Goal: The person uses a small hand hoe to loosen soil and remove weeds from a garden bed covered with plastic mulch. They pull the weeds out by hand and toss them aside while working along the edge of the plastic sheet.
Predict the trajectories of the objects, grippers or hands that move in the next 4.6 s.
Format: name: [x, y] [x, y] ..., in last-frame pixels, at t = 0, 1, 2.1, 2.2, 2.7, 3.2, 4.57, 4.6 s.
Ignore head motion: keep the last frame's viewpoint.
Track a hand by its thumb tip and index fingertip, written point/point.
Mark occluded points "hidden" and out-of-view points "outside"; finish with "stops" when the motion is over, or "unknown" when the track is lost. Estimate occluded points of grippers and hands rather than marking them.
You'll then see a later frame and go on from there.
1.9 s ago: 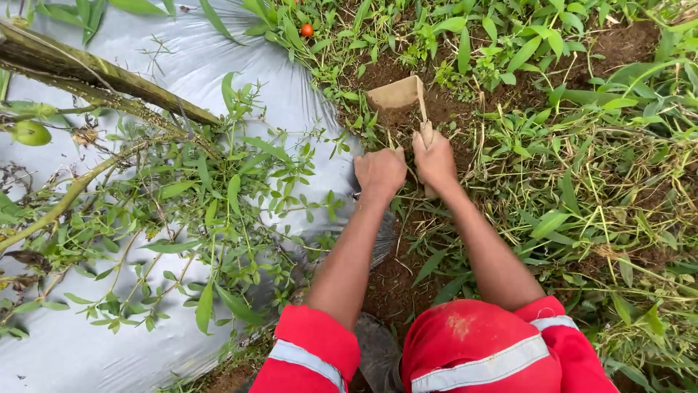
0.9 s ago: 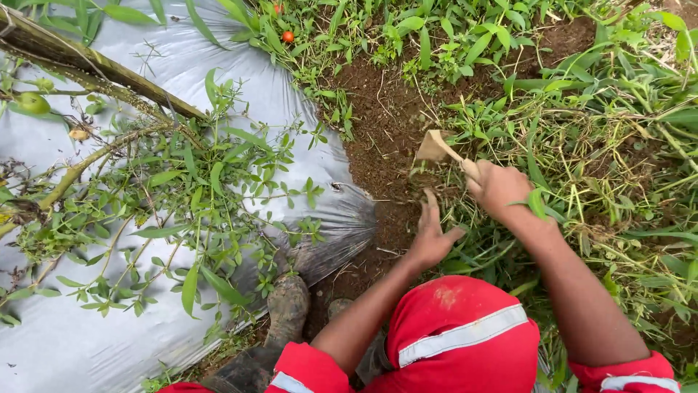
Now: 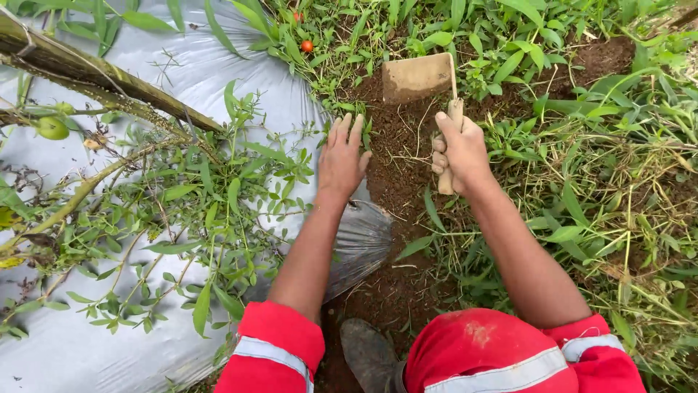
small hand hoe with wooden handle: [443, 82] [400, 59] [409, 101] [414, 89] [399, 100] [412, 96] [402, 116] [404, 117]
small green weed tuft: [360, 127] [341, 106] [364, 129] [366, 131] [367, 133] [369, 135] [382, 139] [383, 140]
left hand: [367, 156]/[361, 121] [357, 112]/[357, 117] [363, 141]/[361, 129] [361, 138]/[365, 136] [354, 140]/[359, 138] [352, 140]/[360, 137] [368, 136]/[375, 132] [370, 137]/[376, 133]
right hand: [440, 116]/[439, 126] [394, 97]/[392, 107] [405, 136]/[405, 146] [404, 127]/[403, 137] [399, 131]/[398, 139] [406, 129]/[403, 136] [405, 151]/[404, 159] [409, 156]/[407, 164]

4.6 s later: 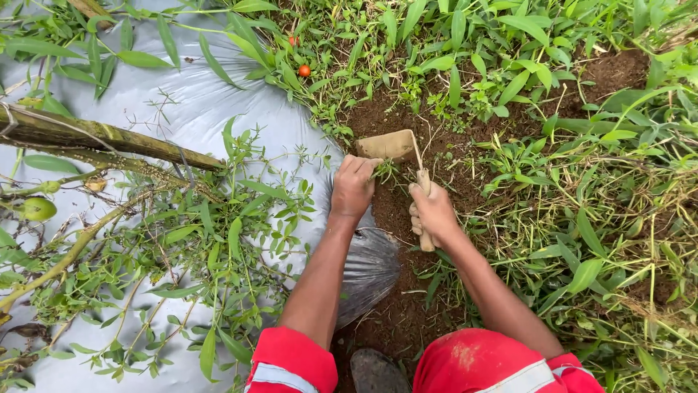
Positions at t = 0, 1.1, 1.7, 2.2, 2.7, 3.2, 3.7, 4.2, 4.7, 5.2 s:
small hand hoe with wooden handle: [407, 147] [420, 150] [422, 149] [423, 147] [401, 50] [385, 20] outside [385, 25] [352, 57] [359, 40]
bunch of stringy weeds and roots: hidden [331, 114] [343, 108] [336, 117] [334, 113] [332, 107] [334, 107] [335, 110] [343, 114] [344, 112]
left hand: [372, 167]/[378, 163] [356, 139]/[326, 109] [340, 121]/[324, 116] [334, 128]/[328, 140] [330, 133]/[328, 138] [332, 130]/[330, 138] [335, 132]/[333, 138] [339, 136]/[336, 139] [357, 135]/[348, 144] [360, 137]/[349, 145]
right hand: [413, 187]/[412, 195] [419, 190]/[415, 201] [420, 189]/[417, 205] [421, 188]/[419, 203] [398, 102]/[394, 113] [379, 68]/[373, 79] [374, 66]/[368, 81] [372, 83]/[367, 95] [362, 88]/[362, 99] [365, 77]/[365, 90]

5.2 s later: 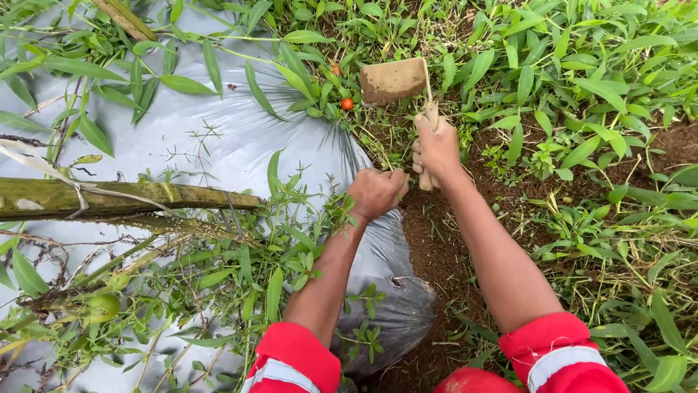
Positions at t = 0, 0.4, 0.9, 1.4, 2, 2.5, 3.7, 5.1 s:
small hand hoe with wooden handle: [418, 83] [409, 130] [459, 150] [431, 174] [427, 82] [424, 136] [450, 140] [397, 104]
bunch of stringy weeds and roots: [393, 155] [399, 163] [413, 178] [421, 192] [432, 203] [430, 204] [425, 192] [430, 208]
left hand: [407, 182]/[394, 188] [409, 181]/[394, 189] [413, 188]/[398, 196] [414, 190]/[403, 195] [425, 208]/[409, 210] [423, 201]/[407, 204] [417, 184]/[411, 183] [425, 205]/[407, 204]
right hand: [420, 122]/[416, 133] [420, 166]/[419, 175] [454, 194]/[452, 202] [433, 217]/[431, 226] [439, 125]/[437, 135] [439, 174]/[443, 184] [440, 185]/[441, 191] [404, 146]/[406, 155]

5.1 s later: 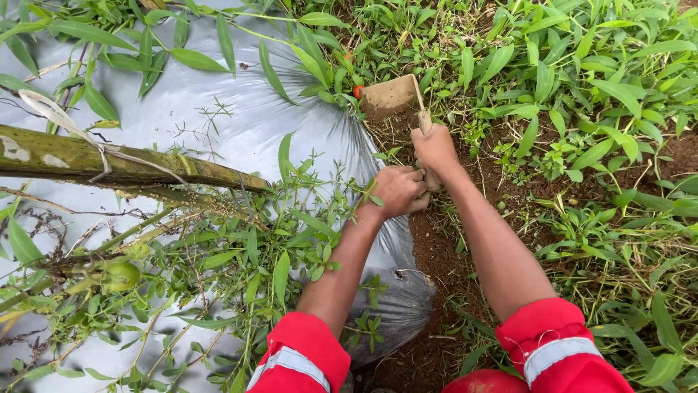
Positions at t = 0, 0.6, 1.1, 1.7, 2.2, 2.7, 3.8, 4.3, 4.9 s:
small hand hoe with wooden handle: [409, 96] [468, 26] [409, 100] [433, 67] [433, 64] [420, 113] [479, 125] [445, 151] [417, 129]
bunch of stringy weeds and roots: [438, 201] [440, 204] [440, 198] [435, 197] [436, 196] [439, 202] [454, 219] [443, 239] [443, 239]
left hand: [431, 199]/[413, 197] [432, 197]/[414, 197] [431, 195]/[413, 196] [433, 197]/[414, 197] [434, 200]/[417, 197] [436, 203]/[418, 198] [439, 221]/[423, 217] [439, 213]/[433, 179] [404, 195]/[412, 203]
right hand: [412, 139]/[414, 149] [439, 99]/[434, 106] [430, 140]/[429, 146] [420, 125]/[421, 134] [416, 125]/[416, 131] [436, 163]/[436, 170] [475, 186]/[478, 189] [456, 200]/[457, 204] [425, 176]/[424, 176]

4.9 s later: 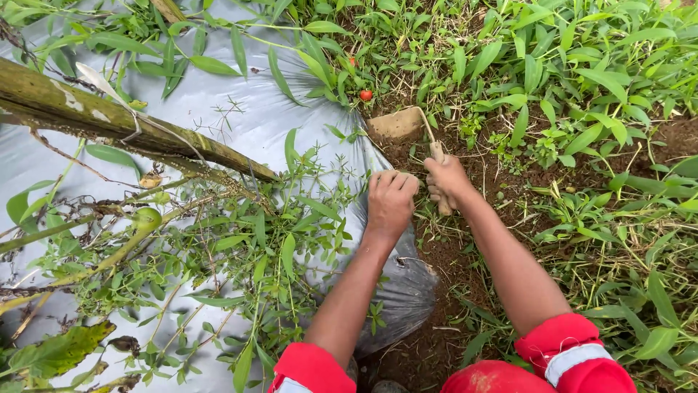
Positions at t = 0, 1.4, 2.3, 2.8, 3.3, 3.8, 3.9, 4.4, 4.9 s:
small hand hoe with wooden handle: [416, 122] [463, 150] [504, 258] outside outside outside outside outside outside
bunch of stringy weeds and roots: [434, 218] [434, 218] [487, 287] outside hidden hidden hidden hidden hidden
tiny weed sprig: hidden hidden [431, 179] [431, 179] [431, 179] [436, 170] [421, 164] [549, 229] hidden
bushy small-leaved weed clump: hidden [506, 149] [506, 149] [506, 149] [506, 149] [506, 149] [506, 149] [506, 149] [524, 139]
left hand: [405, 185]/[413, 192] [453, 268]/[451, 214] [464, 290]/[473, 234] [628, 269]/[649, 203] [437, 202]/[415, 155] [419, 175]/[428, 177] [423, 158]/[414, 163] [559, 243]/[554, 225] [548, 166]/[526, 140]
right hand: [425, 167]/[424, 168] [478, 204]/[482, 202] [504, 314]/[508, 320] outside outside [685, 265]/[696, 289] [683, 266]/[694, 289] [685, 283]/[696, 294] [682, 273]/[681, 284]

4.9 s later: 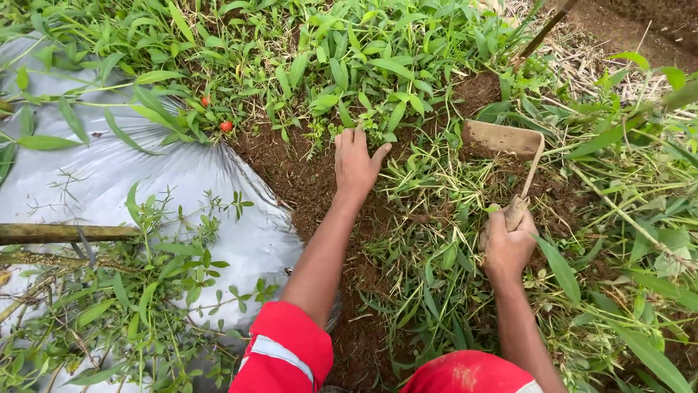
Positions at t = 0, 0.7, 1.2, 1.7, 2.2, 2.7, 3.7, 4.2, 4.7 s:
small hand hoe with wooden handle: [528, 148] [521, 145] [521, 148] [524, 149] [521, 150] [521, 147] [514, 151] [510, 151] [505, 149]
bushy small-leaved weed clump: [365, 129] [375, 141] [395, 115] [473, 130] stops
light green leafy weed sprig: hidden hidden [332, 137] [350, 137] [362, 204] [371, 205] [378, 249] hidden hidden
left hand: [389, 147]/[367, 130] [380, 146]/[386, 151] [399, 150]/[395, 136] [358, 141]/[340, 118] [357, 188]/[365, 181] [362, 174]/[371, 160] [420, 237]/[412, 210] [393, 132]/[399, 103] [379, 156]/[376, 153]
right hand: [499, 206]/[499, 216] [487, 205]/[491, 206] [488, 210]/[491, 207] [486, 206]/[489, 212] [480, 208]/[486, 218] [483, 208]/[487, 219] [481, 208]/[486, 219] [478, 208]/[484, 224] [475, 209]/[482, 222]

